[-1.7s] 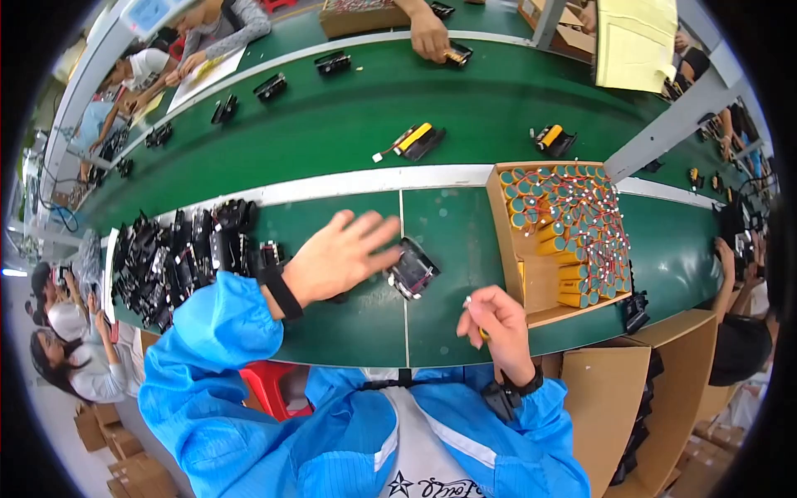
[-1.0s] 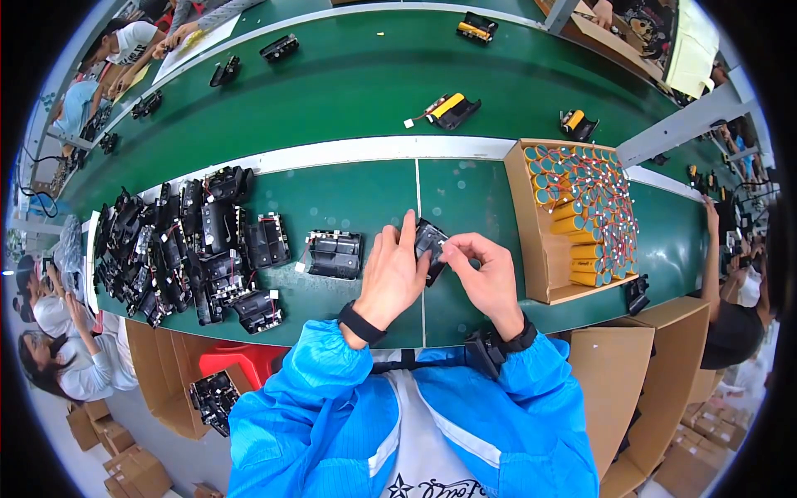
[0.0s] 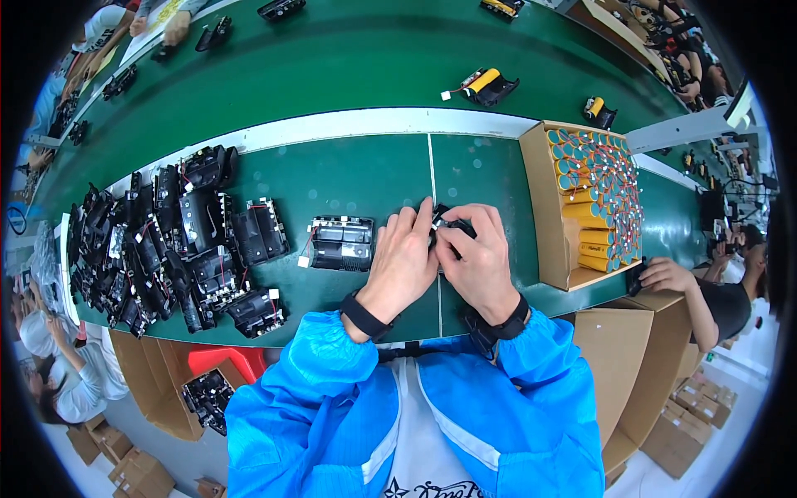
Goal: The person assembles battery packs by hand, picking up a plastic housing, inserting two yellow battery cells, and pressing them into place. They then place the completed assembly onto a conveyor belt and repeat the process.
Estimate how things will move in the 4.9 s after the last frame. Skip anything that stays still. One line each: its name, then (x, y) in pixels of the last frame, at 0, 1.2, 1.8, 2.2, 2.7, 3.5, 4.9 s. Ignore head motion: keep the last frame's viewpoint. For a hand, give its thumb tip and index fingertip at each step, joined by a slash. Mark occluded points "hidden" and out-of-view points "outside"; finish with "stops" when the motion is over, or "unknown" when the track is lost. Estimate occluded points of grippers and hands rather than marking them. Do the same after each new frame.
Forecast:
yellow battery cell: hidden (458, 276) (459, 275) (463, 284) (464, 285) (466, 279) (449, 248)
left hand: (430, 248)/(426, 200) (435, 246)/(424, 212) (432, 248)/(424, 210) (433, 246)/(427, 211) (422, 247)/(412, 216) (434, 248)/(417, 208) (399, 272)/(421, 246)
right hand: (446, 240)/(442, 233) (444, 237)/(446, 232) (441, 237)/(439, 230) (437, 234)/(437, 229) (435, 235)/(434, 231) (462, 294)/(466, 266) (427, 257)/(433, 232)

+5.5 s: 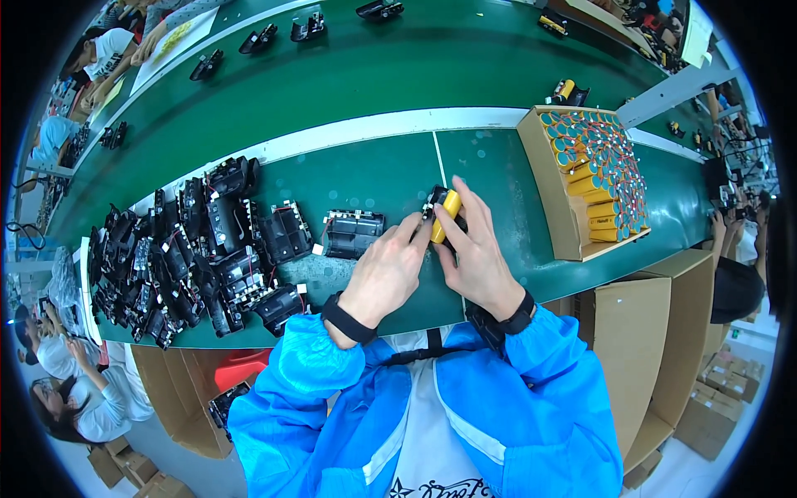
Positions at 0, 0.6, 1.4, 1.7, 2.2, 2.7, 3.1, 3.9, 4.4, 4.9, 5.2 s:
black plastic housing: (442, 212) (460, 223) (412, 85) (413, 71) stops
yellow battery cell: (445, 217) (462, 211) (395, 83) (398, 68) stops
black plastic housing: (308, 27) (308, 27) (308, 27) (308, 27) outside (462, 215) (467, 209) (454, 213) (453, 211) (458, 208) (461, 210)
yellow battery cell: hidden hidden (585, 190) (638, 210) (571, 242) (517, 270) (514, 264) (473, 247) (477, 253) (491, 243) (494, 210)
left hand: (408, 259)/(424, 228) (435, 234)/(424, 216) (395, 115)/(373, 115) (364, 60)/(355, 61) (364, 43)/(373, 36) (429, 232)/(436, 217) (451, 223)/(418, 192) (454, 239)/(438, 201) (453, 239)/(442, 212) (461, 236)/(443, 212) (466, 235)/(449, 214)
right hand: (442, 245)/(438, 208) (446, 242)/(446, 209) (588, 206)/(593, 186) (640, 227)/(646, 212) (574, 220)/(557, 211) (504, 231)/(493, 237) (497, 232)/(491, 238) (458, 226)/(457, 216) (456, 221)/(453, 216) (500, 256)/(494, 238) (496, 232)/(494, 207)

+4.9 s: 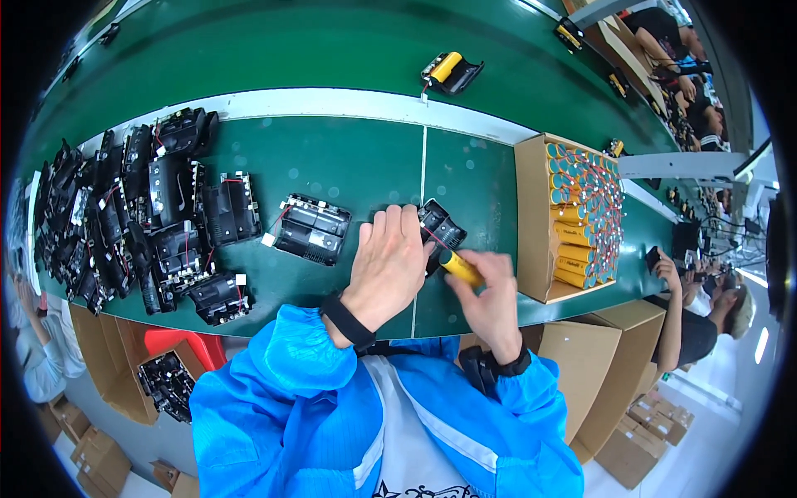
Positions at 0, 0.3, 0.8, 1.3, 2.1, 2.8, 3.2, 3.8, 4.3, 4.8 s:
black plastic housing: (440, 230) (442, 232) (434, 228) (420, 231) (464, 234) (482, 68) (500, 74) stops
yellow battery cell: (461, 268) (476, 237) (443, 236) (433, 236) (467, 220) (469, 53) (484, 64) stops
black plastic housing: outside outside outside outside outside outside outside (501, 176) (460, 229) (463, 230)
yellow battery cell: hidden hidden hidden hidden hidden (588, 215) (590, 327) (497, 307) (491, 296) hidden
left hand: (427, 247)/(415, 218) (433, 248)/(420, 221) (414, 253)/(410, 224) (392, 269)/(410, 242) (419, 233)/(401, 215) (432, 86)/(395, 74) (420, 12)/(416, 6) (425, 168)/(423, 168) (417, 249)/(389, 224) (421, 238)/(422, 178)
right hand: (462, 277)/(461, 257) (466, 253)/(471, 227) (426, 261)/(434, 237) (427, 255)/(443, 227) (442, 255)/(456, 218) (615, 238)/(612, 235) (630, 328)/(622, 330) (513, 269)/(498, 269) (482, 272)/(471, 266) (470, 254)/(462, 252)

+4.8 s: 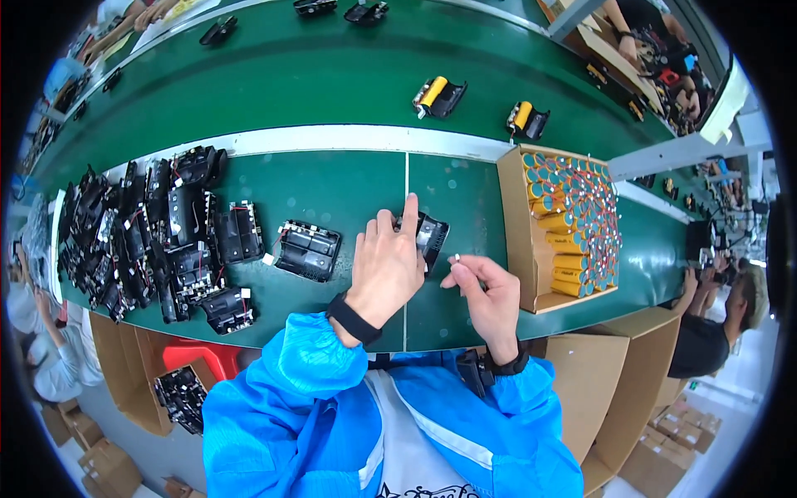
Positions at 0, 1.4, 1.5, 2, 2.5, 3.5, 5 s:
black plastic housing: (426, 239) (415, 244) (415, 244) (413, 241) (415, 240) (405, 229) (435, 249)
yellow battery cell: hidden (415, 271) (416, 271) (423, 265) (445, 247) (411, 230) (435, 230)
left hand: (410, 257)/(407, 200) (410, 270)/(407, 231) (410, 270)/(407, 232) (416, 268)/(408, 231) (418, 267)/(411, 230) (382, 274)/(395, 250) (398, 244)/(382, 220)
right hand: (455, 267)/(448, 266) (423, 252)/(421, 247) (423, 252)/(421, 247) (446, 279)/(449, 263) (455, 271)/(462, 246) (403, 266)/(418, 238) (552, 206)/(550, 205)

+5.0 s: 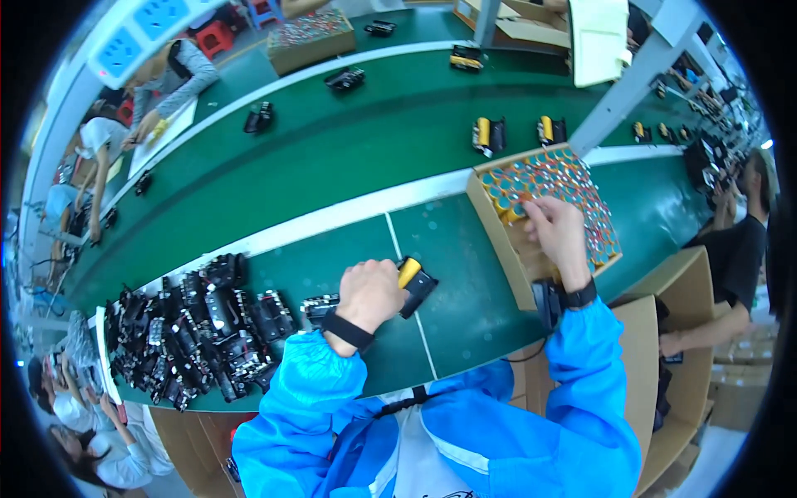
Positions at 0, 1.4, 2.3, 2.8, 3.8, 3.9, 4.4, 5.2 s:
black plastic housing: (416, 286) (362, 161) stops
yellow battery cell: (407, 273) (354, 158) stops
black plastic housing: (345, 80) (385, 105) (408, 288) (411, 288) (416, 285) stops
yellow battery cell: (514, 214) (508, 322) (456, 344) (464, 339) hidden hidden hidden (460, 301)
left hand: (404, 290)/(385, 274) (360, 121)/(366, 120) (421, 327)/(418, 312) (414, 301)/(401, 282) (420, 309)/(396, 269) (417, 308)/(396, 270) (416, 309)/(398, 271) (420, 304)/(400, 270)
right hand: (528, 206)/(527, 205) (524, 282)/(515, 285) (441, 321)/(437, 322) (442, 310)/(439, 312) (421, 290)/(419, 285) (420, 291)/(418, 287) (417, 288)/(414, 285) (470, 307)/(455, 291)

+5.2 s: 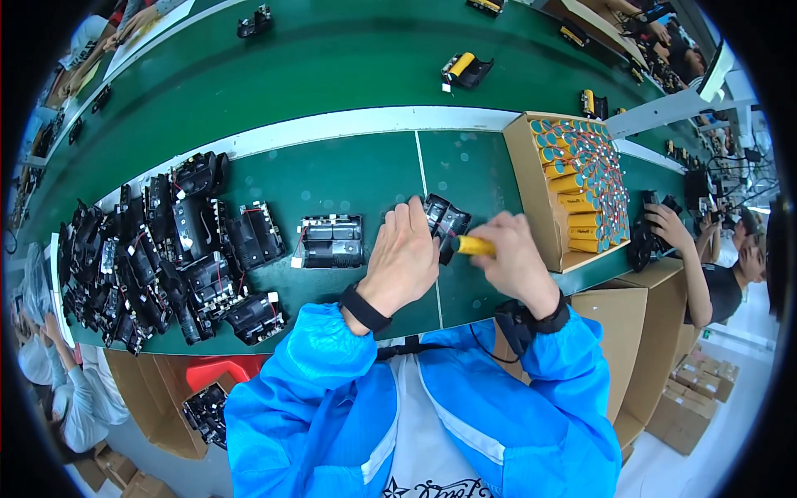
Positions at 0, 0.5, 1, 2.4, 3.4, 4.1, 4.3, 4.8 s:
black plastic housing: (445, 224) (443, 222) (440, 224) (442, 224) (418, 103) (403, 76) stops
yellow battery cell: (474, 247) (473, 227) (442, 227) (449, 223) (409, 89) (392, 71) stops
black plastic housing: (331, 240) (331, 240) (331, 240) (331, 240) (331, 240) (344, 237) (410, 230) (415, 229)
yellow battery cell: hidden hidden hidden hidden (555, 194) (499, 282) (494, 267) (481, 293)
left hand: (434, 243)/(417, 200) (436, 242)/(418, 199) (419, 257)/(417, 203) (414, 241)/(409, 214) (382, 109)/(360, 97) (333, 225)/(335, 212) (390, 221)/(391, 206) (472, 311)/(472, 296)
right hand: (483, 255)/(471, 234) (466, 248)/(472, 223) (433, 249)/(438, 223) (414, 248)/(428, 217) (566, 177)/(575, 185) (504, 243)/(493, 257) (501, 232)/(485, 250) (491, 259)/(467, 268)

